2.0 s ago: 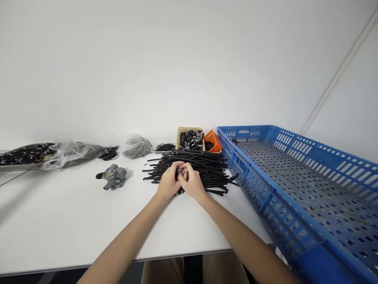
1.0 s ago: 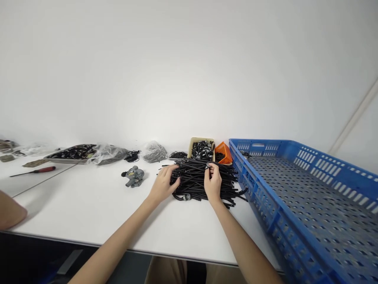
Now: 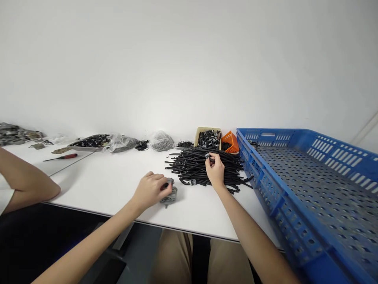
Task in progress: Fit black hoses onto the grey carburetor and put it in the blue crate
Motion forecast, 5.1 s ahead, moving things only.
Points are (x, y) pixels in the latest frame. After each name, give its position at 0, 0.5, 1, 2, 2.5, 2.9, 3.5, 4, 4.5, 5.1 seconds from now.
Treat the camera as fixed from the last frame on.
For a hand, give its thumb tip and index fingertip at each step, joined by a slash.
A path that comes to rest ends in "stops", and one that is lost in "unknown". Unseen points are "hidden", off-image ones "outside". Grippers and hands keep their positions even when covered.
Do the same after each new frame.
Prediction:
grey carburetor: (168, 193) (196, 184) stops
metal cap with short black tube: (210, 159) (204, 157) (202, 172) (199, 173) (200, 173) (199, 172) (200, 169) stops
left hand: (170, 182)/(164, 188) (201, 170)/(199, 171) (197, 172)/(201, 173) (196, 171)/(199, 174) (196, 171)/(199, 174) (196, 171)/(198, 174) (196, 170)/(197, 174) (196, 169)/(197, 172) stops
right hand: (209, 159)/(208, 155) (203, 157)/(203, 155) (205, 174)/(201, 171) (200, 178)/(198, 174) (200, 179)/(199, 172) (198, 177)/(195, 173) (199, 177)/(198, 171) (201, 170)/(199, 166) (202, 176)/(198, 172) (200, 177)/(198, 173)

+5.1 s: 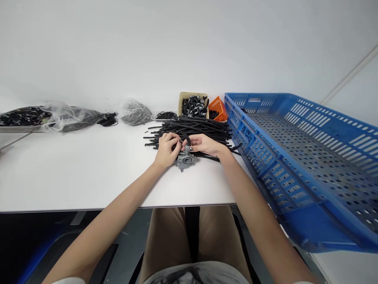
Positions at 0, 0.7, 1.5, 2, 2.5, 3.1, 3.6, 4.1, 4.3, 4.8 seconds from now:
left hand: (180, 142)/(183, 145) (180, 142)/(182, 145) (187, 151)/(186, 147) (187, 150)/(186, 148) stops

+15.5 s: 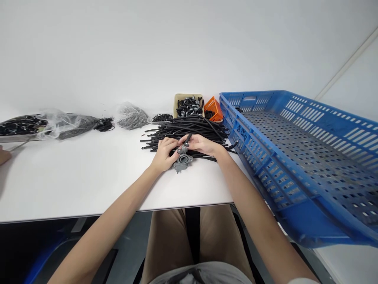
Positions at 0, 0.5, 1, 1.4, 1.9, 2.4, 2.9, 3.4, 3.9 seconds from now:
metal cap with short black tube: (187, 141) (187, 142) (187, 143) (185, 144) (182, 149) (184, 144) (180, 136) stops
left hand: (181, 149)/(183, 148) (181, 149)/(182, 149) (180, 148)/(182, 150) (179, 151)/(181, 150) (174, 151)/(178, 141) (176, 154)/(191, 144) (174, 141)/(185, 150) (172, 141)/(187, 147) (173, 144)/(188, 151)
right hand: (186, 150)/(183, 145) (184, 152)/(181, 149) (183, 152)/(181, 149) (182, 154)/(180, 151) (177, 160)/(175, 160) (183, 154)/(179, 154) (176, 138)/(176, 136) (175, 137)/(174, 134) (174, 142)/(176, 139)

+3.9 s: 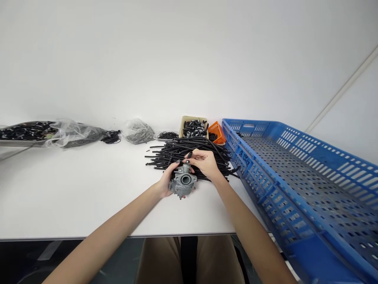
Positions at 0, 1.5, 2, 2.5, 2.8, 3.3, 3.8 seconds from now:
grey carburetor: (183, 181) (183, 184) (175, 167) (177, 170) (174, 166) (167, 159) (166, 159)
metal cap with short black tube: (188, 158) (189, 161) (173, 148) (177, 150) (172, 147) (162, 142) (160, 141)
long black hose: hidden hidden hidden (213, 141) (222, 130) (211, 146) (208, 149)
left hand: (181, 164)/(194, 171) (179, 160)/(193, 173) (167, 152)/(180, 156) (171, 154)/(182, 158) (165, 152)/(174, 154) (157, 149)/(165, 150) (156, 149)/(161, 151)
right hand: (185, 162)/(186, 159) (189, 163)/(183, 159) (211, 148)/(210, 141) (216, 147)/(213, 140) (215, 142)/(218, 137) (200, 146)/(201, 146) (197, 147)/(199, 147)

